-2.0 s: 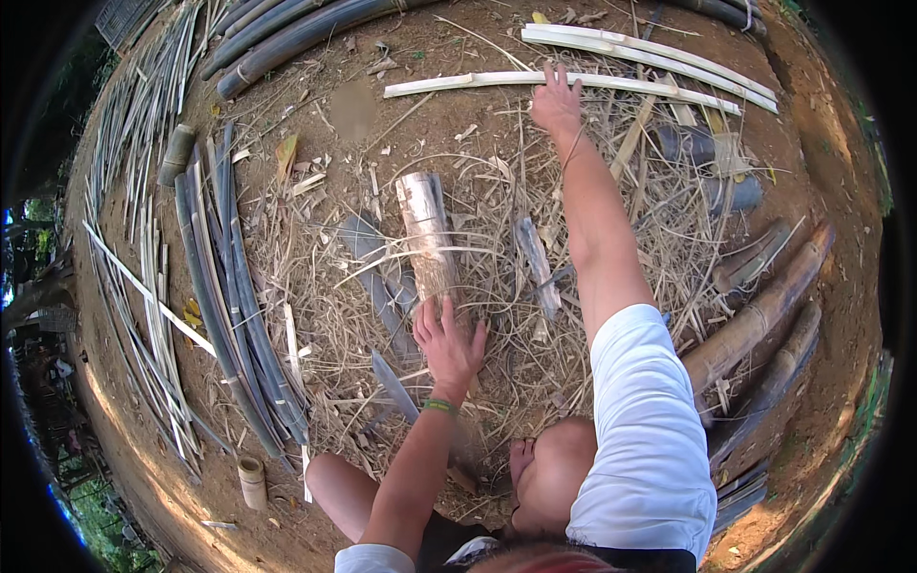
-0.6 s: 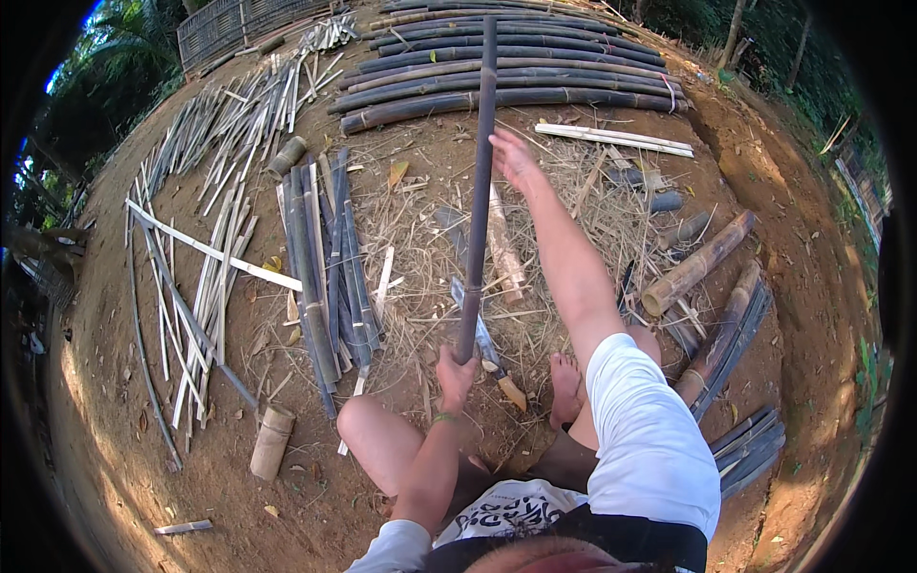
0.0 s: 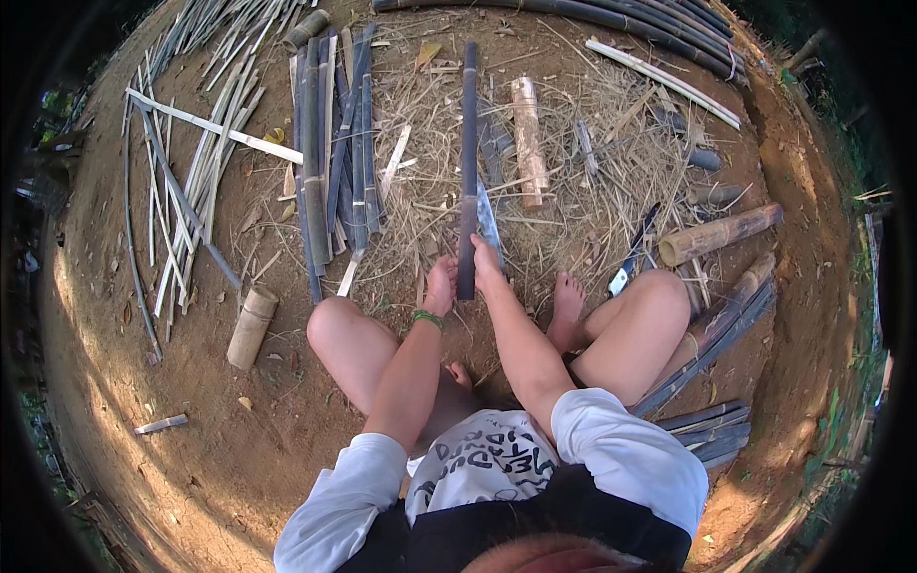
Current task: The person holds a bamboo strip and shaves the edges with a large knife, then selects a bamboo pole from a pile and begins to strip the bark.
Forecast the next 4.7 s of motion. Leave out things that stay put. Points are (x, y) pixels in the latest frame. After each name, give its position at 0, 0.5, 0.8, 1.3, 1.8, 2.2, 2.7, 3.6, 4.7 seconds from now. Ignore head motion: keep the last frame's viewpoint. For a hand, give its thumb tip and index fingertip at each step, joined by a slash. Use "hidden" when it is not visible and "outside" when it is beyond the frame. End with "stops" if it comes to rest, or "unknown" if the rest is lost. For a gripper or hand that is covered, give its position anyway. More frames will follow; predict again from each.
bamboo strip with dark outer skin: (468, 169) (471, 170) (465, 165) (480, 177) (446, 127) (546, 32) (647, 49) (616, 420) (616, 457)
large knife with wooden handle: (487, 226) (487, 226) (487, 226) (491, 231) (473, 234) (484, 234) (498, 191) (455, 245) (470, 236)
left hand: (446, 255)/(460, 263) (467, 254)/(468, 257) (481, 252)/(479, 251) (460, 255)/(455, 247) (390, 195)/(369, 151) outside unknown
right hand: (471, 234)/(464, 240) (480, 241)/(478, 234) (497, 281)/(506, 276) (495, 298)/(509, 277) (469, 284)/(489, 274) (474, 265)/(478, 272) (488, 252)/(487, 258) (521, 366)/(511, 358) (564, 350)/(541, 373)

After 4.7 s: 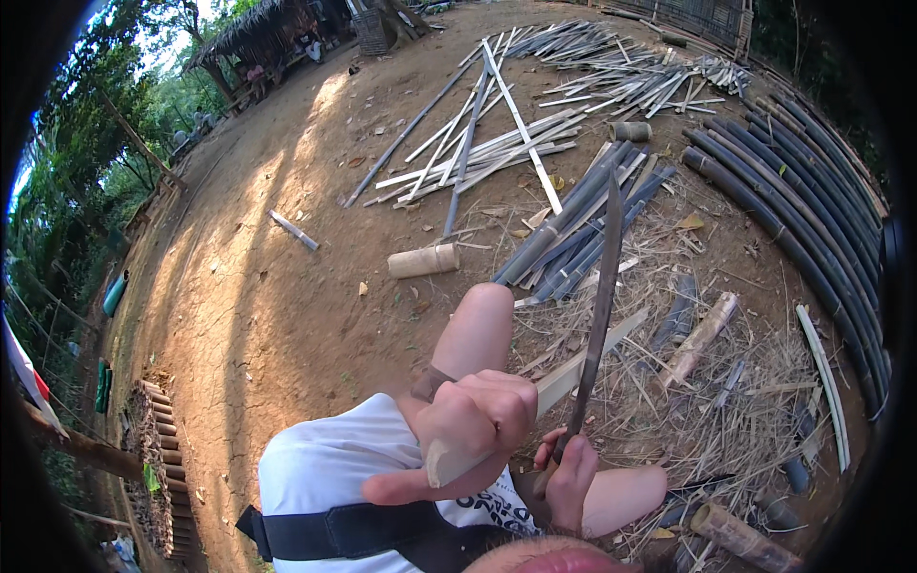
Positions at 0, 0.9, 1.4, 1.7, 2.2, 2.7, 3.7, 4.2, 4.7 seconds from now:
bamboo strip with dark outer skin: (562, 380) (569, 393) (565, 391) (567, 393) (570, 397) (562, 389) (610, 361) (640, 364) (623, 340)
large knife with wooden handle: (602, 315) (600, 320) (595, 317) (597, 320) (601, 320) (590, 322) (611, 366) (593, 321) (576, 284)
left hand: (359, 493)/(477, 450) (407, 507)/(484, 473) (406, 501)/(482, 468) unknown
right hand: (578, 433)/(549, 439) (571, 447)/(557, 457) (567, 446)/(555, 457) (568, 447)/(555, 458) (571, 447)/(558, 457) (570, 441)/(565, 451) (572, 408)/(564, 421) (551, 387)/(542, 407) (543, 366)/(531, 393)

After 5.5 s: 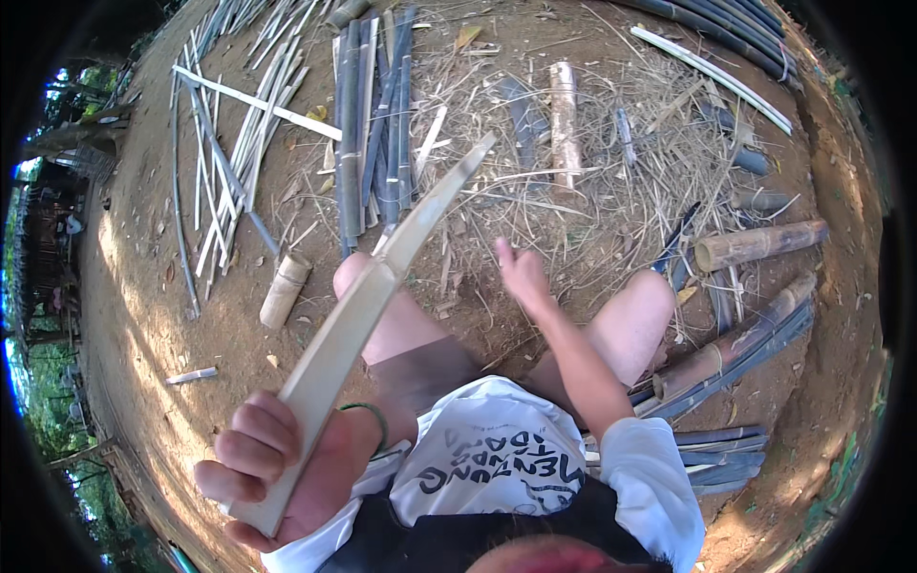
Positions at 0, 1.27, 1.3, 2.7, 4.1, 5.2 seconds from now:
bamboo strip with dark outer skin: (364, 298) (374, 237) (362, 227) (315, 239) (575, 279) (527, 288)
large knife with wooden handle: (483, 222) (495, 178) (495, 182) (467, 208) (479, 205) (352, 201)
left hand: (237, 542)/(258, 492) (166, 477)/(197, 431) (145, 467)/(177, 422) (92, 513)/(116, 427) outside/(306, 376) outside/(301, 371)
right hand: (499, 244)/(504, 275) (506, 210)/(516, 237) (504, 216)/(514, 243) (479, 248)/(478, 281) (481, 281)/(470, 303) (487, 376)/(476, 372)

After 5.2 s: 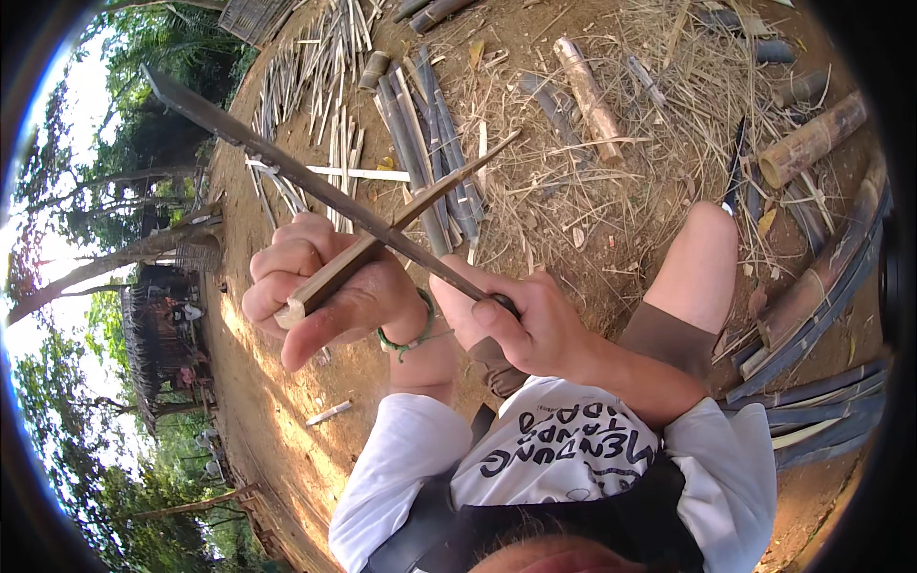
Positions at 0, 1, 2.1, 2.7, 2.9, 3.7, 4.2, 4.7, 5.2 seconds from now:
bamboo strip with dark outer skin: (408, 212) (406, 198) (377, 191) (377, 157) (364, 151) (337, 125) (319, 128) (354, 194) (368, 219)
large knife with wooden handle: (344, 203) (442, 159) (456, 188) (496, 166) (531, 166) (564, 163) (480, 157) (430, 186) (407, 163)
left hand: (296, 376)/(299, 277) (284, 359)/(284, 263) (137, 300)/(192, 244) (112, 261)/(168, 196) (97, 243)/(156, 186) (112, 165)/(153, 142) (122, 146)/(143, 141) (142, 342)/(185, 255) (176, 397)/(210, 303)
right hand: (465, 301)/(483, 311) (496, 246)/(510, 273) (498, 238)/(518, 274) (520, 199)/(545, 237) (547, 190)/(560, 223) (572, 183)/(584, 209) (496, 190)/(507, 230) (469, 249)/(481, 275) (473, 246)/(492, 273)

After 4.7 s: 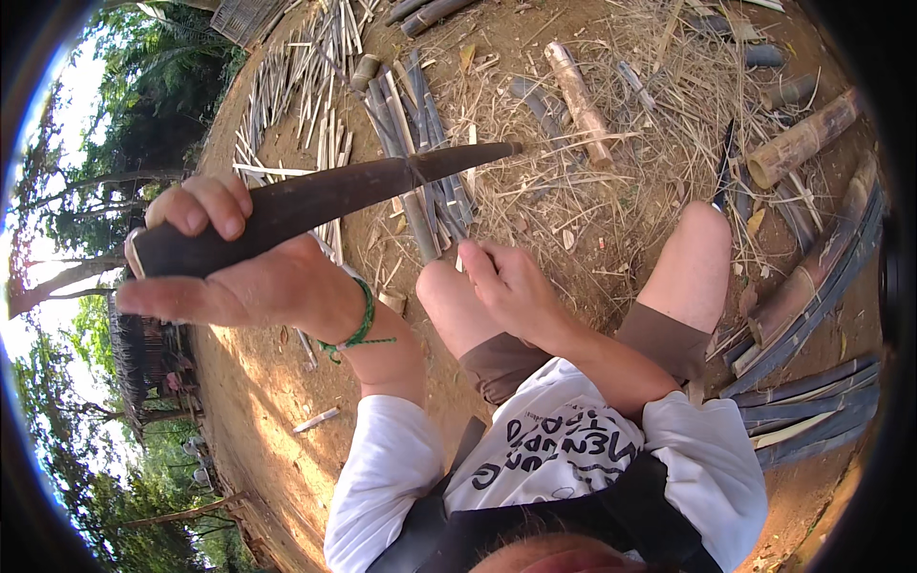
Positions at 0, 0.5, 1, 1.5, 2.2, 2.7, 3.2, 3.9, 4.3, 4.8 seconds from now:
bamboo strip with dark outer skin: (354, 186) (368, 212) (384, 207) (400, 201) (402, 219) (417, 219) (404, 205) (391, 210) (354, 193) (326, 176)
large knife with wooden handle: (424, 186) (402, 163) (406, 154) (462, 171) (365, 184) (459, 206) (469, 188) (361, 189) (462, 178) (502, 164)
left hand: (125, 338)/(175, 245) (161, 399)/(200, 296) (173, 416)/(201, 285) (182, 434)/(217, 289) (198, 441)/(233, 294) (203, 443)/(266, 315) (181, 423)/(223, 279) (162, 394)/(223, 292) (137, 329)/(171, 258) (117, 267)/(148, 229)
right hand: (464, 250)/(475, 277) (468, 247)/(485, 276) (474, 248)/(487, 278) (494, 247)/(496, 268) (477, 272)/(488, 296) (499, 260)/(511, 293) (502, 251)/(512, 285) (478, 286)/(491, 302) (490, 214)/(510, 253) (514, 190)/(528, 220)

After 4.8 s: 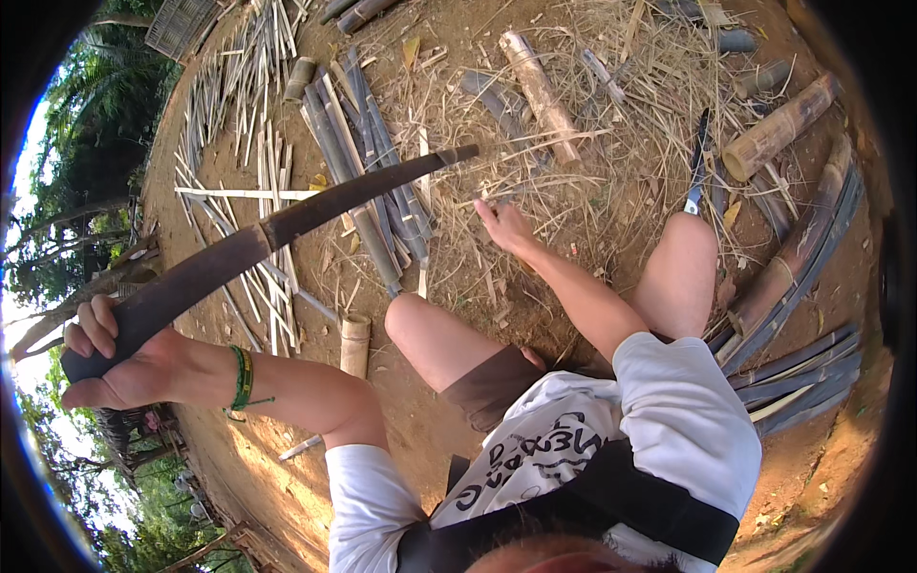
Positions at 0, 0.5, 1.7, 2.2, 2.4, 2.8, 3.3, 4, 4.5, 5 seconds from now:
bamboo strip with dark outer skin: (265, 236) (252, 222) (245, 209) (245, 210) (248, 202) (233, 193) (238, 224) (300, 237) (327, 233) (332, 199)
large knife with wooden handle: (461, 175) (460, 173) (482, 183) (474, 197) (474, 197) (416, 166) (255, 188) (253, 201) (374, 182) (404, 182)
left hand: (71, 411)/(85, 352) (59, 382)/(64, 322) (46, 344)/(60, 296) (44, 334)/(70, 297) (44, 340)/(69, 299) (40, 368)/(53, 283) unknown
right hand: (478, 203)/(495, 234) (474, 201)/(494, 231) (488, 208)/(495, 244) (480, 217)/(487, 249) (481, 219)/(488, 249) (442, 218)/(452, 257) (362, 292)/(392, 308) (400, 369)/(425, 362) (456, 294)/(466, 313) (464, 257)/(469, 287)

